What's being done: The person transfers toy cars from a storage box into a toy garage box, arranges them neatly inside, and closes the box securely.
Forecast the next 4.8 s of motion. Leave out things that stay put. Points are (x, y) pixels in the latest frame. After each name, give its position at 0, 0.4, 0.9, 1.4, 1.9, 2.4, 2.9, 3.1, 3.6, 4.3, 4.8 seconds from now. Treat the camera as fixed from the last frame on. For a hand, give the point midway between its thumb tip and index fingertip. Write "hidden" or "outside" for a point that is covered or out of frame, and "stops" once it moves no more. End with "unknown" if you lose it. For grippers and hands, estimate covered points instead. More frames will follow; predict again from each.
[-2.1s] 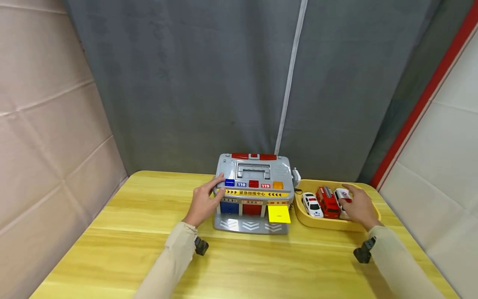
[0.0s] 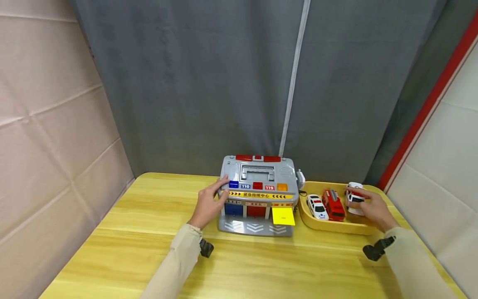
white toy ambulance: (355, 198) (351, 197) (349, 193) (347, 199) (344, 207) (324, 217) (312, 225) (309, 228) (303, 231) (285, 236) (283, 233)
right hand: (349, 197) (348, 197) (353, 197) (347, 201) (343, 211) (325, 226) (314, 234) (311, 238) (304, 241) (286, 242) (281, 233)

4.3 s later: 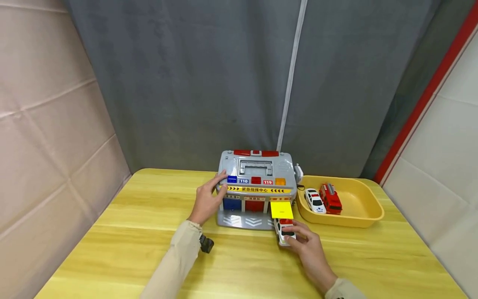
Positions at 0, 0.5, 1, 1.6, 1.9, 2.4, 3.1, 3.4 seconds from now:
right hand: (284, 236) (279, 227) (279, 229) (280, 226) (281, 227) (291, 217) (290, 198) (287, 193)

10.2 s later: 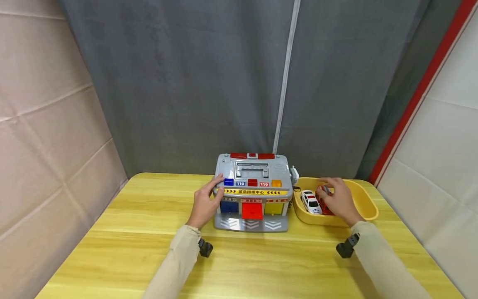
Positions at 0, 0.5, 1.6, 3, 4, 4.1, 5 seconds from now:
red toy fire truck: (323, 202) (326, 199) (327, 199) (330, 192) (312, 205) (310, 207) (283, 227)
right hand: (319, 186) (325, 200) (323, 202) (330, 194) (315, 213) (313, 216) (286, 238)

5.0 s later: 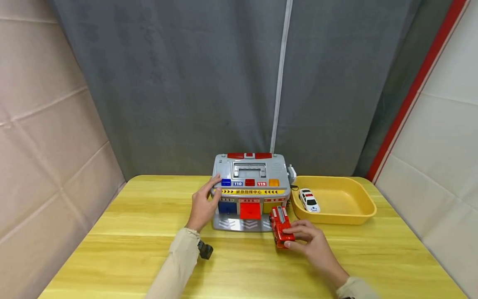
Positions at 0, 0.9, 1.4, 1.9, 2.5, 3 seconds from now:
red toy fire truck: (281, 227) (253, 230) (251, 225) (249, 222) hidden hidden
right hand: (285, 237) (254, 231) (254, 220) (252, 224) (255, 219) (263, 214)

